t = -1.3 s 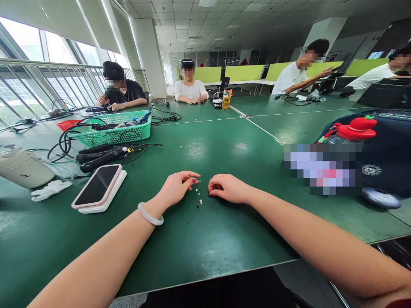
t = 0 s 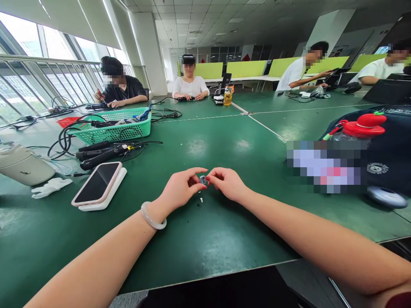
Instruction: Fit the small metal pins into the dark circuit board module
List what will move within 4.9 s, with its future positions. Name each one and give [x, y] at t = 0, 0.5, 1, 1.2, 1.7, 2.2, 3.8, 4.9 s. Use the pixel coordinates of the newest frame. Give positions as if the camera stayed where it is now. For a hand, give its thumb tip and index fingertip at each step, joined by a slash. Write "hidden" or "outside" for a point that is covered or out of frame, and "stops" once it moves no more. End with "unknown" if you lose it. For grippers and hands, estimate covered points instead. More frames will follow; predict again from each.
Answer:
small dark circuit board module: [203, 180] [202, 180] [190, 173] [192, 175] [196, 181] [199, 183] [192, 180] [198, 183]
left hand: [205, 186]/[207, 174] [206, 186]/[209, 173] [194, 176]/[194, 172] [194, 177]/[196, 173] [198, 184]/[195, 179] [203, 189]/[196, 183] [196, 184]/[193, 179] [202, 189]/[195, 183]
right hand: [206, 178]/[209, 184] [204, 180]/[205, 184] [204, 183]/[201, 181] [205, 183]/[205, 184] [204, 182]/[207, 184] [206, 179]/[204, 182] [209, 196]/[195, 208] [203, 182]/[204, 185]

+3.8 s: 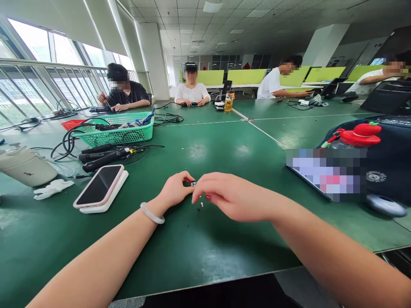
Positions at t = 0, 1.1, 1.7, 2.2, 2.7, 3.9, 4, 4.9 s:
left hand: [197, 188]/[193, 183] [202, 193]/[196, 187] [200, 184]/[193, 180] [199, 185]/[193, 182] [204, 188]/[196, 183] [205, 186]/[196, 181] [205, 186]/[196, 181] [202, 183]/[194, 179]
right hand: [210, 200]/[196, 212] [204, 186]/[205, 189] [204, 188]/[201, 191] [201, 195]/[199, 196] [206, 182]/[203, 182] [207, 181]/[202, 180] [207, 180]/[202, 180] [199, 195]/[203, 196]

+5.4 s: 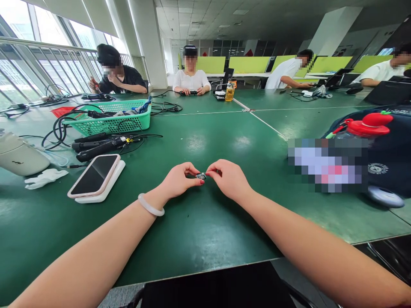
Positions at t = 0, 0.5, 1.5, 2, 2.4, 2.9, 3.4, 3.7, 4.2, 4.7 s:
small dark circuit board module: [201, 175] [200, 176] hidden hidden hidden hidden [195, 175] [196, 169] [193, 170] [191, 171]
left hand: [205, 183]/[197, 176] [204, 183]/[197, 176] [173, 166]/[179, 162] [145, 163]/[149, 160] [148, 165]/[150, 162] [153, 159]/[156, 159] [195, 162]/[196, 160] [194, 163]/[197, 162] [193, 164]/[196, 163] [195, 162]/[198, 165]

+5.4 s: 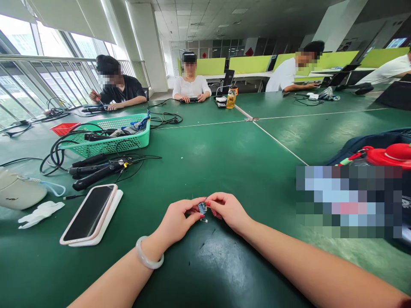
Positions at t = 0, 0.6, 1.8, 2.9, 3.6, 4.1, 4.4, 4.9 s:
small dark circuit board module: [202, 208] [201, 208] [196, 207] [195, 198] [196, 198] [192, 203] stops
left hand: [201, 215]/[206, 200] [201, 215]/[205, 197] [196, 215]/[203, 205] [197, 206]/[201, 198] [198, 206]/[201, 197] [196, 211]/[196, 200] stops
right hand: [205, 202]/[206, 205] [202, 204]/[206, 207] [208, 199]/[222, 214] [211, 202]/[220, 211] [212, 205]/[220, 214] [205, 217]/[202, 216] [204, 216]/[200, 213] [204, 216]/[201, 218]

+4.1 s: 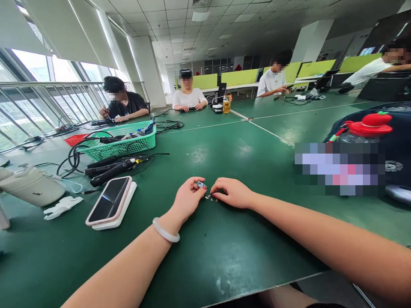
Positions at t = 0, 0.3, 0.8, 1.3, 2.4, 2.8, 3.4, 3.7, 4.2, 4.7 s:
small dark circuit board module: [201, 185] [202, 181] [202, 186] [201, 186] [210, 197] [209, 193] [209, 194] [211, 196] [209, 194] [205, 191]
left hand: [206, 189]/[205, 181] [208, 184]/[205, 178] [207, 188]/[204, 183] [208, 190]/[202, 183] [216, 201]/[211, 195] [212, 197]/[207, 192] [212, 198]/[208, 194] [215, 200]/[209, 196] [214, 198]/[208, 194] [209, 196]/[204, 191]
right hand: [214, 195]/[212, 195] [213, 195]/[210, 194] [213, 196]/[210, 198] [215, 199]/[214, 199] [213, 195]/[214, 197] [220, 196]/[220, 198] [222, 194]/[221, 198] [222, 191]/[219, 195] [218, 194]/[216, 198] [214, 204]/[212, 208]

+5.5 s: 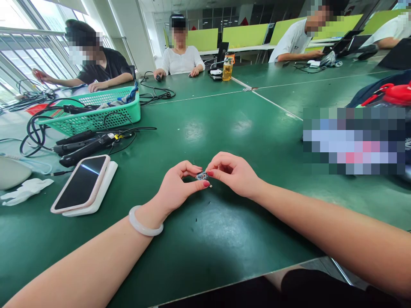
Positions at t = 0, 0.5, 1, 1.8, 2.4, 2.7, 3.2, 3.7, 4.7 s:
small metal pin: [211, 186] [211, 186] [211, 183] [211, 178] hidden hidden hidden hidden [210, 171]
right hand: [208, 172]/[209, 174] [209, 174]/[209, 176] [207, 186]/[210, 181] [213, 175]/[214, 180] [210, 182]/[211, 183] [210, 179]/[212, 182] [209, 175]/[210, 180] [210, 185]/[215, 186] [217, 168]/[213, 173]

